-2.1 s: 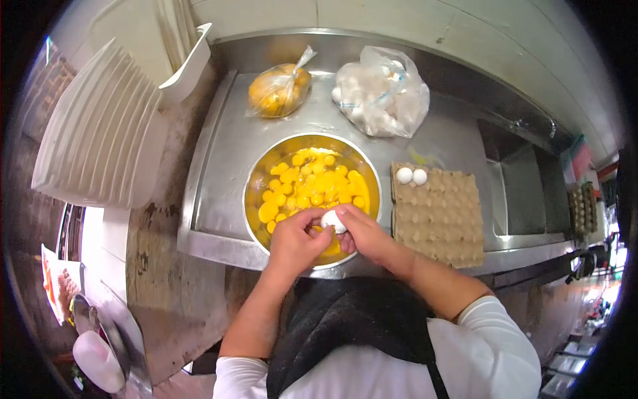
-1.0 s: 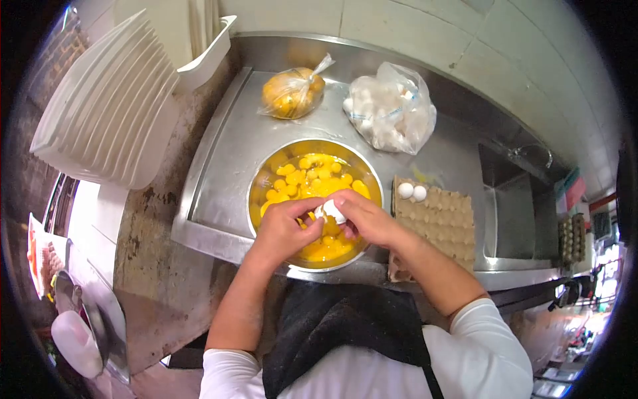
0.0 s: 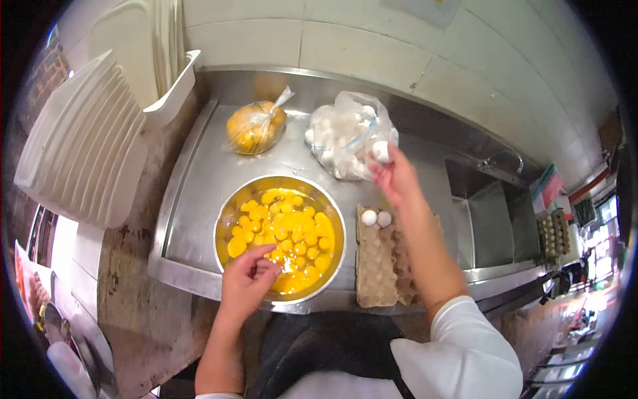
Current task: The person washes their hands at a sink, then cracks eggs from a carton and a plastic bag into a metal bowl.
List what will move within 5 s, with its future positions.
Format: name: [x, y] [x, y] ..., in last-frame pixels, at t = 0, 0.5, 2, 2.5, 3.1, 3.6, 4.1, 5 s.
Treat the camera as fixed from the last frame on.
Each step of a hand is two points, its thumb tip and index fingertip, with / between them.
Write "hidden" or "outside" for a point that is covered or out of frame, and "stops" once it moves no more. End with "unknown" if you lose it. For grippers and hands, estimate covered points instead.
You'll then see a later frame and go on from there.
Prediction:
white egg: [384, 218] [384, 218] [380, 288] [355, 321] [331, 298] [305, 272] [299, 254] [339, 241]
white egg: [369, 216] [369, 216] [273, 298] [270, 319] [289, 299] [282, 279] [274, 263] [294, 273]
left hand: [277, 271]/[269, 245] [271, 286]/[260, 266] [270, 291]/[283, 279] [287, 300]/[295, 296] [312, 309]/[316, 281] [300, 279]/[297, 260] [293, 261]/[290, 245] [319, 272]/[309, 241]
right hand: [392, 143]/[378, 143] [403, 101]/[397, 105] [392, 286]/[377, 278] [347, 326]/[360, 314] [348, 289]/[324, 287] [316, 260]/[301, 264] [306, 240]/[295, 249] [340, 234]/[324, 238]

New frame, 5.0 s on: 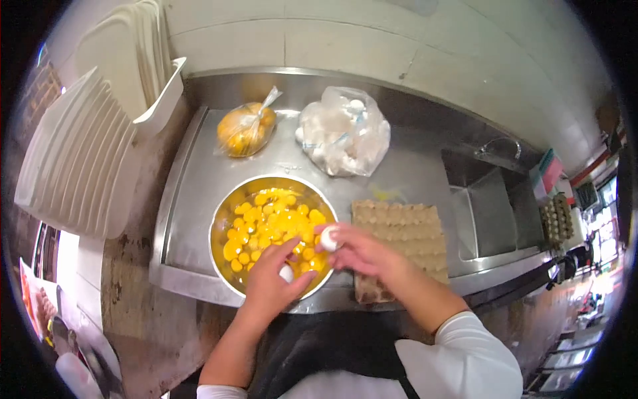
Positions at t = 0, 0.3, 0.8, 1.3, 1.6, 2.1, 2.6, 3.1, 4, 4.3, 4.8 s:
white egg: [330, 238] [393, 114] hidden hidden hidden hidden hidden hidden hidden hidden hidden
white egg: [286, 273] [270, 279] [262, 287] [276, 281] [293, 292] [348, 318] [327, 300] [297, 274] [288, 238] [298, 251] [387, 135]
left hand: [311, 271]/[299, 240] [292, 277]/[276, 249] [283, 282]/[267, 257] [243, 250]/[277, 244] [268, 256]/[303, 253] [270, 287]/[275, 270] [297, 309]/[300, 279] [296, 282]/[293, 263] [265, 252]/[262, 233] [292, 261]/[287, 239] [354, 164]/[344, 163]
right hand: [331, 231]/[316, 236] [385, 106]/[389, 104] [356, 109]/[354, 104] [329, 232]/[326, 216] [294, 311]/[292, 279] [340, 327]/[352, 313] [339, 300]/[330, 287] [311, 261]/[294, 265] [299, 237]/[305, 225] [305, 239]/[292, 242] [393, 127]/[384, 128]

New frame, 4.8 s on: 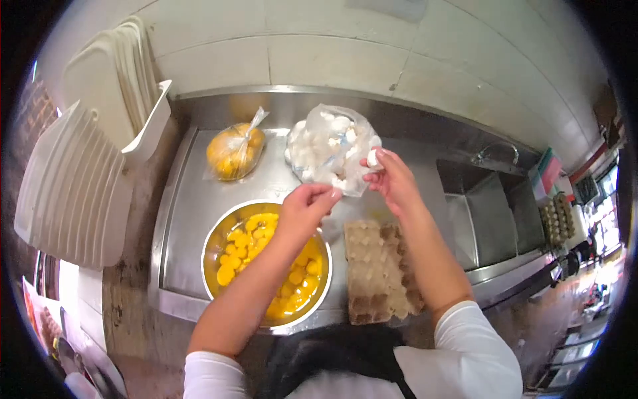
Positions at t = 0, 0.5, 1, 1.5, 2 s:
clear plastic bag of eggshells: [331, 151] [338, 154] [337, 155] [339, 139] [357, 162]
left hand: [338, 193]/[330, 190] [322, 125]/[321, 129] [314, 136]/[314, 139] [285, 108]/[291, 113] [223, 221]/[230, 203]
right hand: [380, 150]/[372, 149] [349, 115]/[356, 112] [365, 159]/[375, 132] [402, 114]/[399, 111] [440, 163]/[437, 157]

